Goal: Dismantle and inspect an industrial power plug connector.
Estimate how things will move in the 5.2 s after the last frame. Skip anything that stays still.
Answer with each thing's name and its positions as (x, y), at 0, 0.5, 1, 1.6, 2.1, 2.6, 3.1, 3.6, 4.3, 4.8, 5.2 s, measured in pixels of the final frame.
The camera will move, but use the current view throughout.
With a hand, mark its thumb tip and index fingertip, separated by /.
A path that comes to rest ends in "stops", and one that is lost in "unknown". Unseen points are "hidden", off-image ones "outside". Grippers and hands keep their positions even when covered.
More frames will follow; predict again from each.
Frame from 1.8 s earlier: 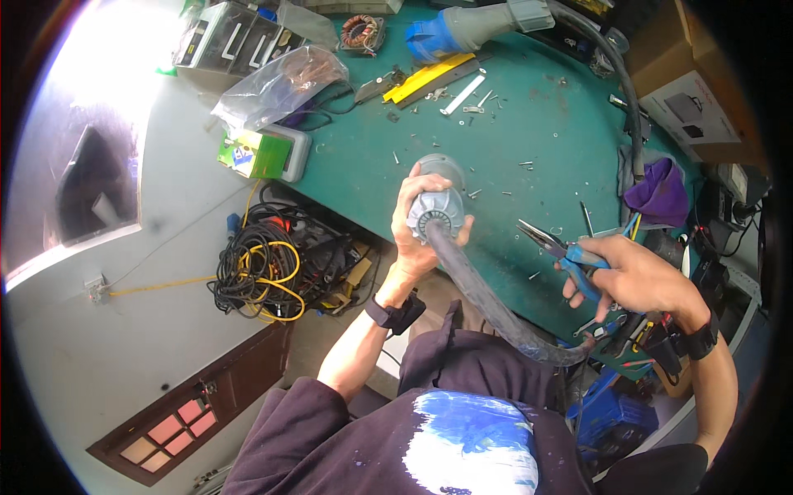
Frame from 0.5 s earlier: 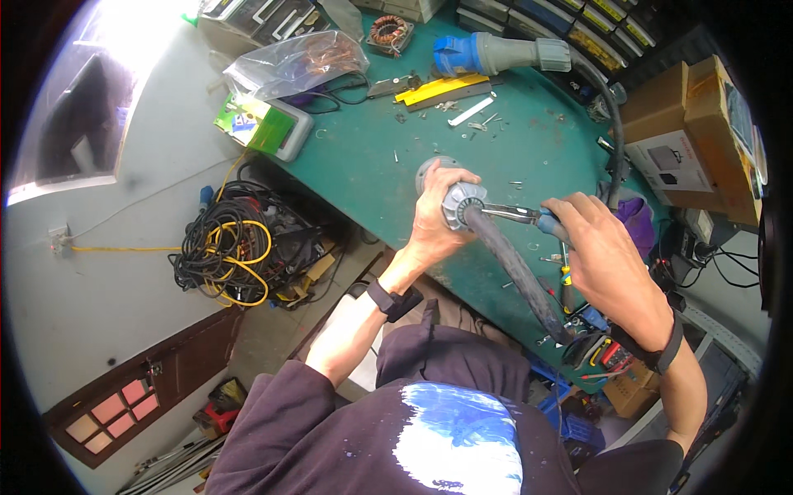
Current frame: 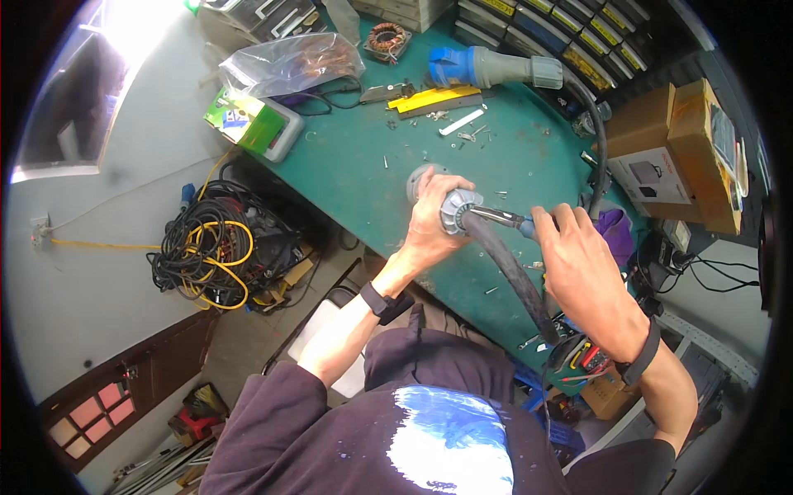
gray industrial plug with thick cable: (460, 213) (464, 214) (465, 212) (458, 212) (442, 220) (435, 213) (432, 213) (445, 212) (467, 206) (478, 203) (487, 199)
blue-handled needle-nose pliers: (523, 224) (521, 226) (514, 227) (517, 226) (527, 230) (543, 263) (539, 263) (541, 251) (527, 214) (528, 216) (520, 211)
left hand: (475, 224)/(466, 187) (479, 230)/(469, 189) (483, 228)/(469, 186) (476, 225)/(460, 186) (465, 227)/(450, 192) (459, 221)/(444, 187) (456, 219)/(443, 185) (468, 221)/(455, 186) (484, 222)/(473, 182) (495, 222)/(482, 180) (502, 217)/(488, 177)
right hand: (557, 250)/(548, 219) (560, 256)/(548, 217) (546, 254)/(549, 238) (542, 243)/(543, 233) (554, 255)/(534, 252) (562, 287)/(543, 280) (560, 288)/(543, 270) (565, 277)/(548, 264) (558, 234)/(560, 223) (552, 234)/(561, 230) (544, 232)/(556, 232)

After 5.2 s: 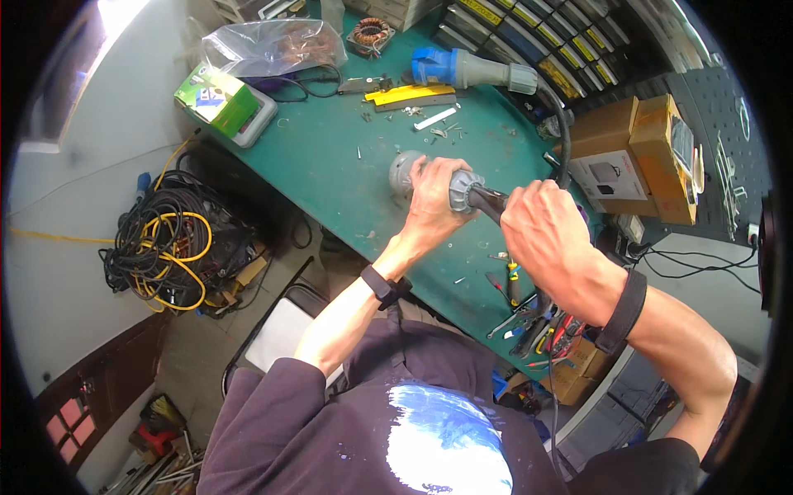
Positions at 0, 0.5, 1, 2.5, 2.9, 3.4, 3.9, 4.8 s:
gray industrial plug with thick cable: (463, 191) (479, 187) (484, 185) (456, 200) (459, 201) (440, 182) (402, 165) (389, 191)
blue-handled needle-nose pliers: (502, 199) (517, 195) (523, 196) (531, 217) (525, 243) (507, 223) (474, 196) (453, 238)
left hand: (475, 208)/(467, 169) (484, 203)/(480, 166) (488, 200)/(486, 164) (464, 216)/(464, 177) (459, 217)/(462, 180) (453, 188)/(435, 158) (427, 169)/(398, 143) (417, 194)/(390, 167)
right hand: (524, 219)/(535, 219) (537, 213)/(543, 204) (542, 214)/(547, 199) (537, 253)/(543, 243) (512, 263)/(522, 252) (487, 240)/(505, 222) (450, 223)/(471, 198) (430, 261)/(451, 230)

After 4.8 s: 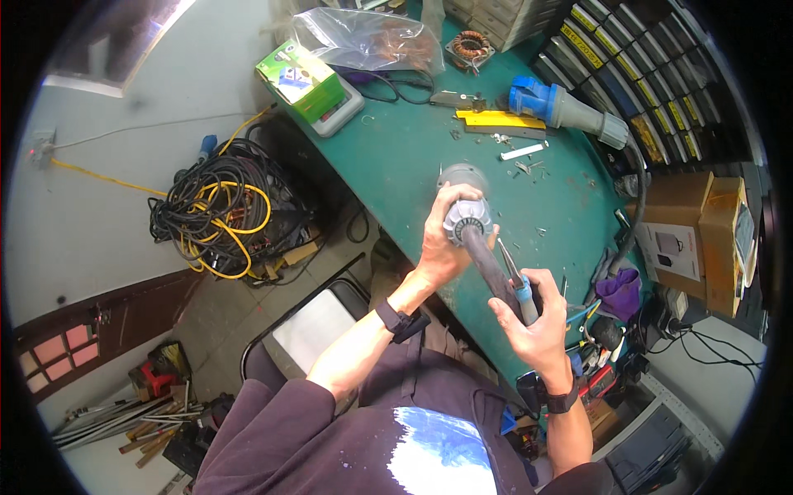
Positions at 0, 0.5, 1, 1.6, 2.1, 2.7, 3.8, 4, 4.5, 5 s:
gray industrial plug with thick cable: (467, 222) (476, 208) (507, 216) (505, 211) (483, 209) (473, 203) (473, 197) (466, 201) (464, 200) (459, 200)
blue-handled needle-nose pliers: (520, 287) (534, 265) (585, 253) (589, 254) (591, 330) (572, 323) stops
left hand: (492, 229)/(473, 197) (504, 214)/(484, 181) (523, 232)/(515, 190) (517, 226)/(515, 187) (500, 220)/(500, 190) (481, 211)/(488, 186) (483, 204)/(486, 177) (474, 209)/(478, 182) (474, 208)/(475, 177) (473, 208)/(474, 177)
right hand: (491, 302)/(519, 277) (510, 277)/(533, 260) (597, 288)/(600, 260) (595, 298)/(602, 261) (577, 343)/(590, 332) (564, 335)/(575, 322) unknown

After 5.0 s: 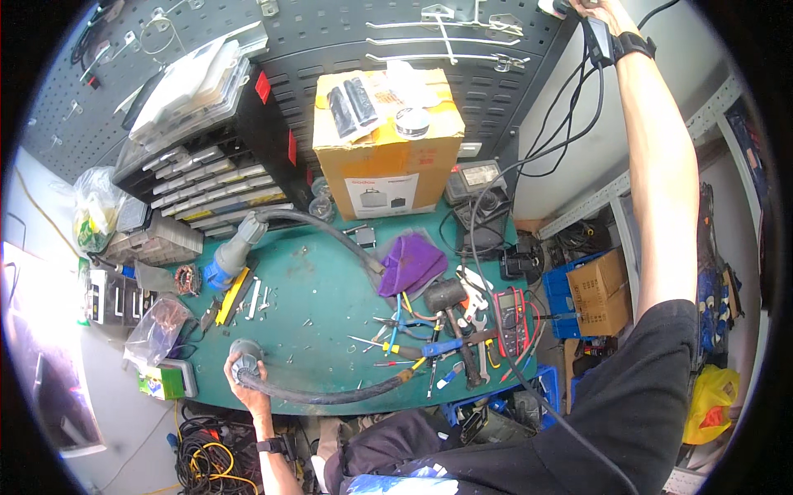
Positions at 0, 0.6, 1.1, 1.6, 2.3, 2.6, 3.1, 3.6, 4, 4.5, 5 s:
gray industrial plug with thick cable: (247, 370) (251, 369) (253, 359) (254, 368) (252, 365) (254, 366) (256, 357) (260, 359) (241, 368) (231, 379) (225, 375)
black power plug with cord: hidden outside outside outside (521, 162) (489, 173) hidden hidden hidden hidden hidden
left hand: (259, 363)/(238, 353) (262, 364)/(240, 354) (265, 357)/(251, 351) (267, 361)/(247, 352) (265, 359)/(245, 349) (267, 362)/(245, 351) (271, 351)/(246, 342) (274, 354)/(249, 345) (272, 358)/(245, 344) (261, 381)/(244, 357) (250, 384)/(234, 357)
right hand: outside outside outside outside (517, 164)/(522, 162) (494, 178)/(495, 166) (517, 179)/(513, 168) (318, 406)/(291, 375) (270, 392)/(246, 370) (242, 401)/(217, 382) (238, 402)/(217, 381)

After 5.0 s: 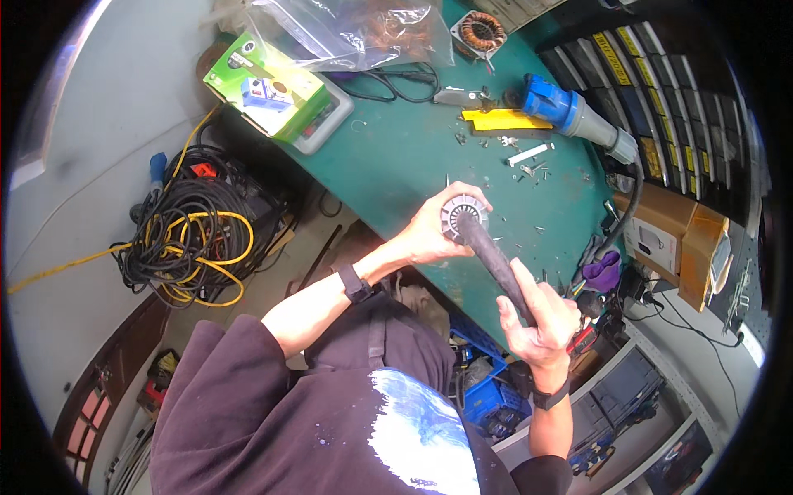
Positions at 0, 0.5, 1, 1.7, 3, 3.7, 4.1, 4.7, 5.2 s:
gray industrial plug with thick cable: (465, 219) (458, 226) (459, 242) (479, 242) (510, 293) (557, 341) (549, 374) (508, 378) (504, 355)
left hand: (480, 256)/(484, 203) (475, 259)/(479, 210) (475, 272)/(482, 227) (493, 271)/(497, 224) (468, 298)/(494, 231) (521, 261)/(524, 262) (511, 363)/(542, 336) (509, 355)/(541, 356) (479, 317)/(494, 306)
right hand: (499, 299)/(515, 262) (485, 312)/(504, 280) (484, 328)/(499, 307) (501, 319)/(531, 311) (552, 384)/(578, 362) (563, 402)/(572, 404) (545, 402)/(544, 405) (486, 397)/(487, 400) (500, 392)/(500, 397)

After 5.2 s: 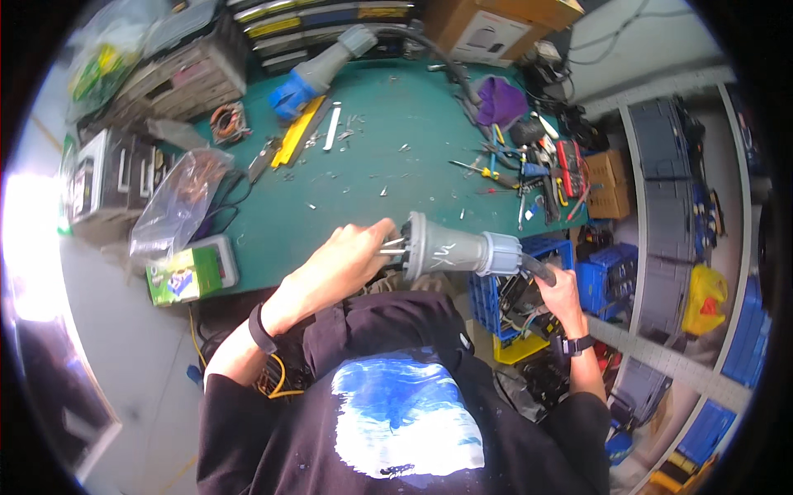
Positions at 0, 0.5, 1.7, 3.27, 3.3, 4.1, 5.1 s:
gray industrial plug with thick cable: (475, 252) (499, 277) (559, 303) (521, 435) (519, 436) (496, 462) (458, 488)
left hand: (383, 258)/(387, 239) (443, 289)/(439, 271) (529, 307)/(519, 302) (545, 416)/(548, 410) (543, 420)/(545, 413) (512, 450)/(510, 444) (479, 476)/(473, 471)
right hand: (534, 274)/(542, 278) (549, 288)/(552, 286) (582, 299)/(572, 293) (525, 449)/(524, 439) (521, 451)/(521, 440) (490, 475)/(489, 467) outside/(452, 493)

